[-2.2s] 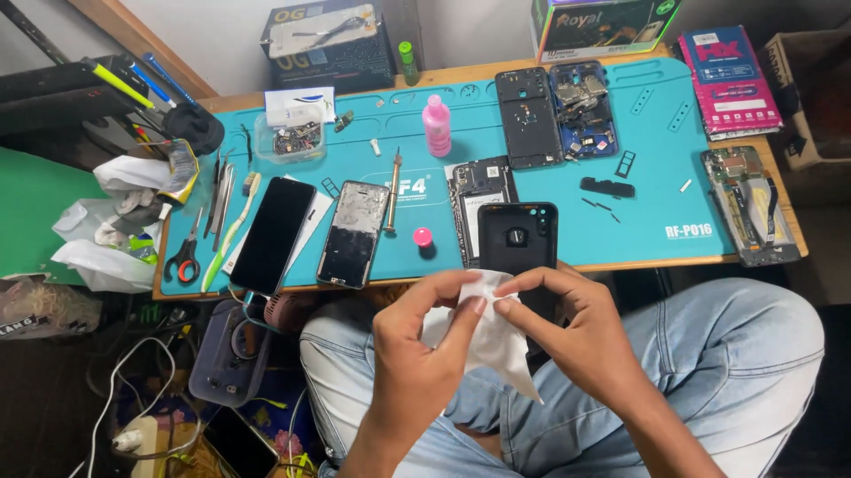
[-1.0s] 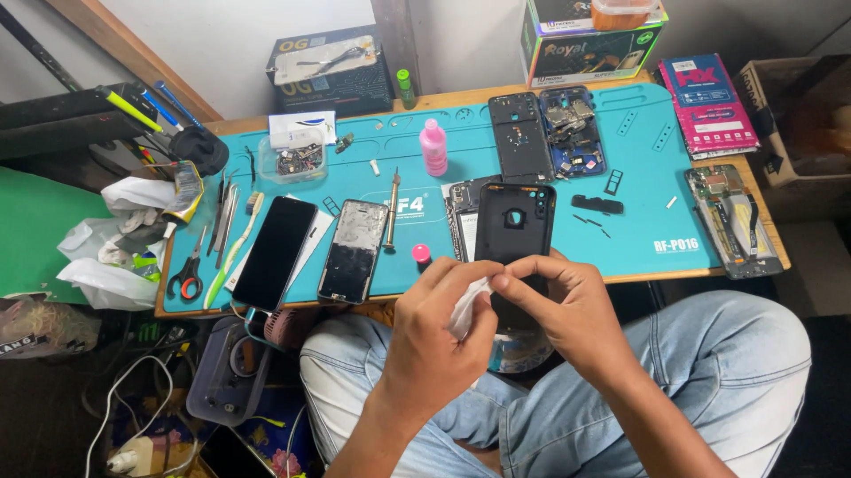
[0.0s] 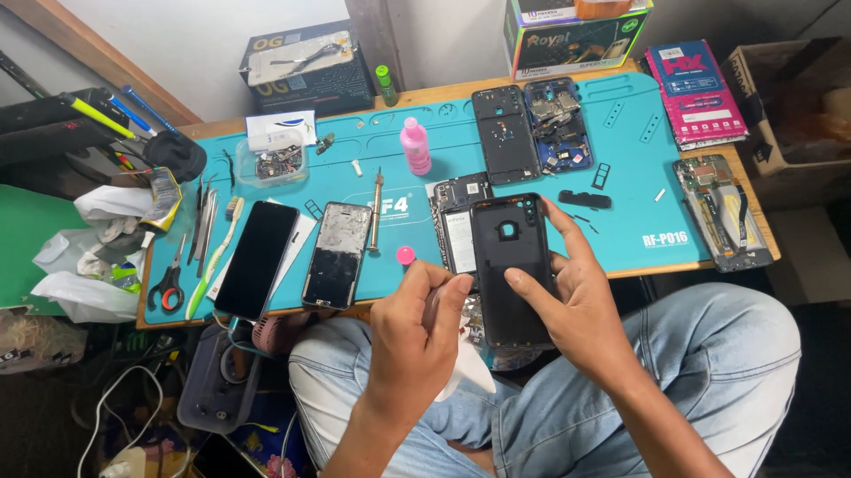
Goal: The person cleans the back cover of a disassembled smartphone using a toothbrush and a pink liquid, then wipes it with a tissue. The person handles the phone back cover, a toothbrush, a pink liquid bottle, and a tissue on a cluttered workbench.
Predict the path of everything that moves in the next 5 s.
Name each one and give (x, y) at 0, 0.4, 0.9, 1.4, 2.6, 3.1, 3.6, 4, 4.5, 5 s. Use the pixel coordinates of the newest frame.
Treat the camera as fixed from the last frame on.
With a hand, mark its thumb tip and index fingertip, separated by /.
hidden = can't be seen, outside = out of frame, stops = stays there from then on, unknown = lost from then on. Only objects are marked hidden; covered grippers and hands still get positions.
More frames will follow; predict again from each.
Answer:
black phone back cover: (513, 271) (511, 269) (512, 273) (508, 282) (515, 287) (519, 293) (504, 316) (498, 308) (526, 311) (516, 312)
white tissue: (465, 361) (458, 342) (448, 349) (473, 275) (477, 279) (475, 273) (452, 311) (492, 352) (444, 370) (450, 352)
left hand: (463, 281)/(451, 305) (465, 288)/(464, 283) (455, 280)/(459, 285) (483, 252)/(485, 248) (485, 242)/(495, 237) (480, 250)/(485, 248) (462, 287)/(463, 284) (470, 282)/(471, 287) (461, 288)/(466, 297) (469, 276)/(477, 280)
right hand: (509, 271)/(538, 196) (512, 273)/(548, 186) (516, 276)/(531, 218) (515, 291)/(522, 231) (505, 302)/(508, 235) (501, 311)/(505, 238) (507, 333)/(477, 273) (512, 340)/(486, 271) (534, 303)/(544, 234) (521, 309)/(528, 239)

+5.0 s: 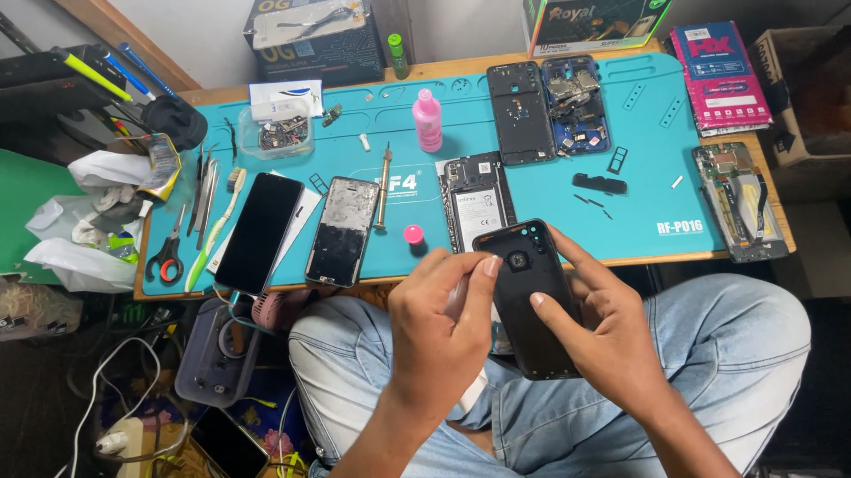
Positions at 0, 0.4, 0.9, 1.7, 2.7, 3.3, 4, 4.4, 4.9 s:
white tissue: (465, 339) (488, 274) (499, 262) (498, 267) (481, 330) (477, 298) (509, 281) (514, 278) (514, 305)
left hand: (488, 261)/(496, 266) (497, 253)/(504, 248) (508, 250)/(510, 244) (504, 249)/(509, 246) (489, 258)/(494, 257) (502, 267)/(509, 268) (515, 254)/(519, 249) (517, 251)/(520, 251) (510, 251)/(522, 257)
right hand: (536, 297)/(546, 225) (534, 299)/(541, 224) (531, 305)/(530, 239) (530, 307)/(528, 238) (544, 288)/(549, 225) (538, 298)/(540, 232) (534, 300)/(536, 228) stops

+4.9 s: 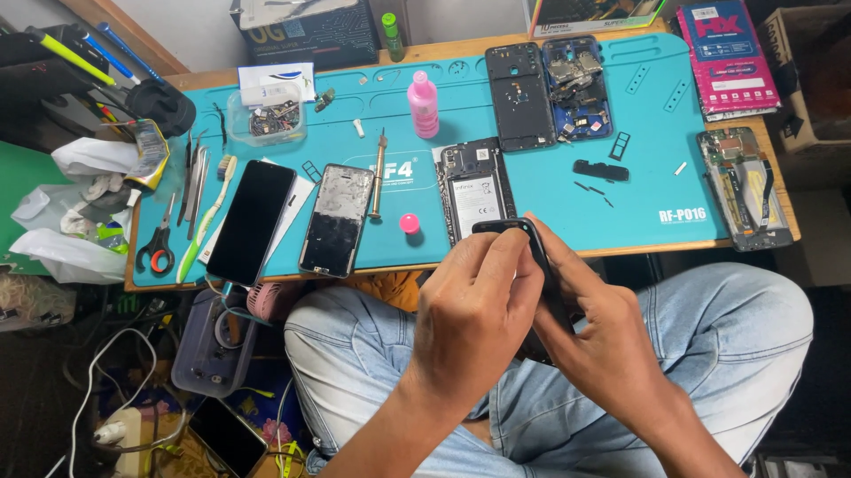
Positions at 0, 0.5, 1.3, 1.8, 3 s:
black phone back cover: (543, 292) (535, 288) (558, 296) (568, 283) (570, 222)
white tissue: (513, 299) (513, 324) (448, 320) (426, 271) hidden
left hand: (509, 243)/(522, 249) (509, 251)/(517, 253) (444, 233)/(447, 236) (459, 242)/(464, 244) (503, 272)/(471, 170)
right hand: (526, 301)/(534, 217) (535, 303)/(526, 226) (565, 282)/(581, 201) (612, 280)/(594, 216) (573, 221)/(602, 166)

